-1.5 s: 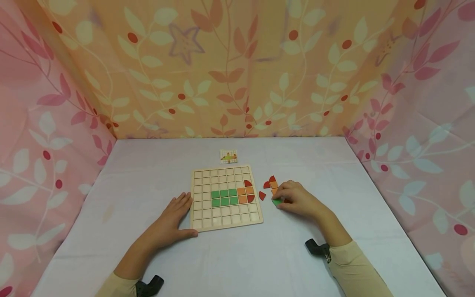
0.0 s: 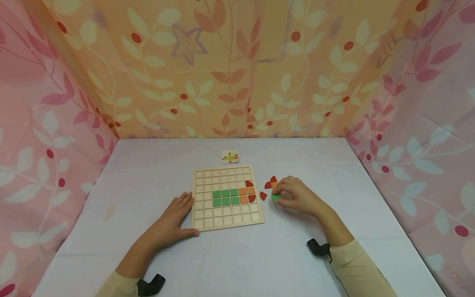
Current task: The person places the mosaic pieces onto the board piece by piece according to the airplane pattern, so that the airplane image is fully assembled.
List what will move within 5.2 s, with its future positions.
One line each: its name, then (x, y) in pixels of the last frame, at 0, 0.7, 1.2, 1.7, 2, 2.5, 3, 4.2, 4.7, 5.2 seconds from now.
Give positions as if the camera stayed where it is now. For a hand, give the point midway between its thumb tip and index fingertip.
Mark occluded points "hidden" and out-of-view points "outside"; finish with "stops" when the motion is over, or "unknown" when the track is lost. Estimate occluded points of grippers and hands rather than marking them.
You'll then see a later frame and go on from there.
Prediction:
green square tile: (275, 198) (259, 190) (240, 188) (224, 190) (217, 193) (211, 198) (209, 201) stops
right hand: (274, 201) (257, 192) (238, 191) (221, 193) (214, 195) (207, 200) (204, 204) (203, 205) (213, 193) (235, 186)

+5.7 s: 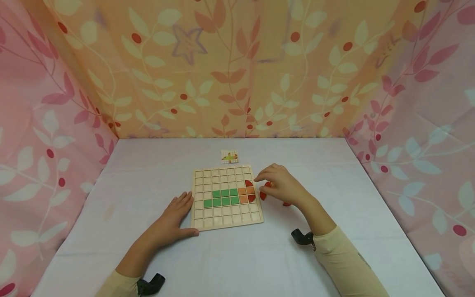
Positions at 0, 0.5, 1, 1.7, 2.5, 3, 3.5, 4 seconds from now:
red quarter-circle tile: (263, 196) (263, 196) (262, 195) (263, 197) (261, 191) (252, 188) (238, 186) (224, 186)
right hand: (256, 187) (261, 191) (261, 196) (261, 198) (260, 193) (251, 189) (236, 187) (222, 189)

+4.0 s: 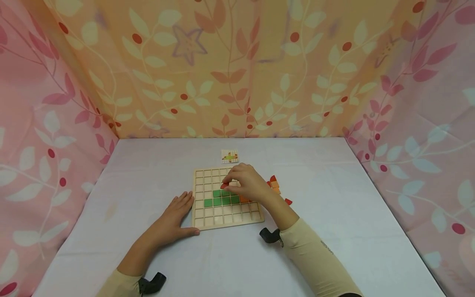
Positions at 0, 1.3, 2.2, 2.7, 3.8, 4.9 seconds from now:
red quarter-circle tile: (224, 186) (208, 194) stops
right hand: (222, 188) (205, 195) (204, 197) (205, 196) (226, 189) (261, 181)

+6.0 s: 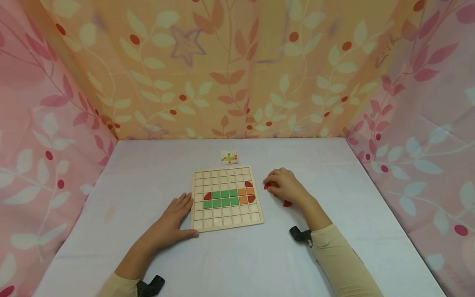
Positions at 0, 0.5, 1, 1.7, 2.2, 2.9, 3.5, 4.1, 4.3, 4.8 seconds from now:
red quarter-circle tile: (266, 186) (265, 187) (264, 186) (261, 183) (252, 181) (229, 185) (210, 193) (199, 203) stops
right hand: (265, 187) (264, 187) (263, 186) (260, 185) (250, 184) (226, 189) (205, 197) (196, 205) (195, 206) (194, 208)

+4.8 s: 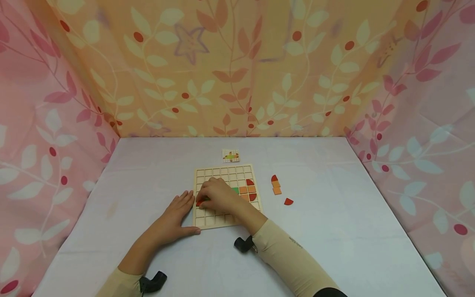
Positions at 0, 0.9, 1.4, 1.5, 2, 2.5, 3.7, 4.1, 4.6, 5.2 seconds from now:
right hand: (196, 206) (196, 207) (199, 204) (202, 203) (221, 195) (249, 187) (277, 183) (278, 190) stops

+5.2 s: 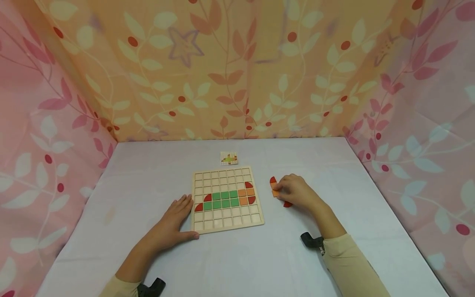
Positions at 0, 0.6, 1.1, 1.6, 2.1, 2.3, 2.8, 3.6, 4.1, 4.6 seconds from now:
orange square tile: (275, 193) (276, 195) (275, 195) (274, 194) (270, 189) (268, 187) (258, 181) (231, 182) (224, 186) (224, 188)
right hand: (276, 194) (275, 197) (275, 197) (274, 196) (270, 190) (268, 189) (257, 183) (229, 183) (221, 187) (221, 188)

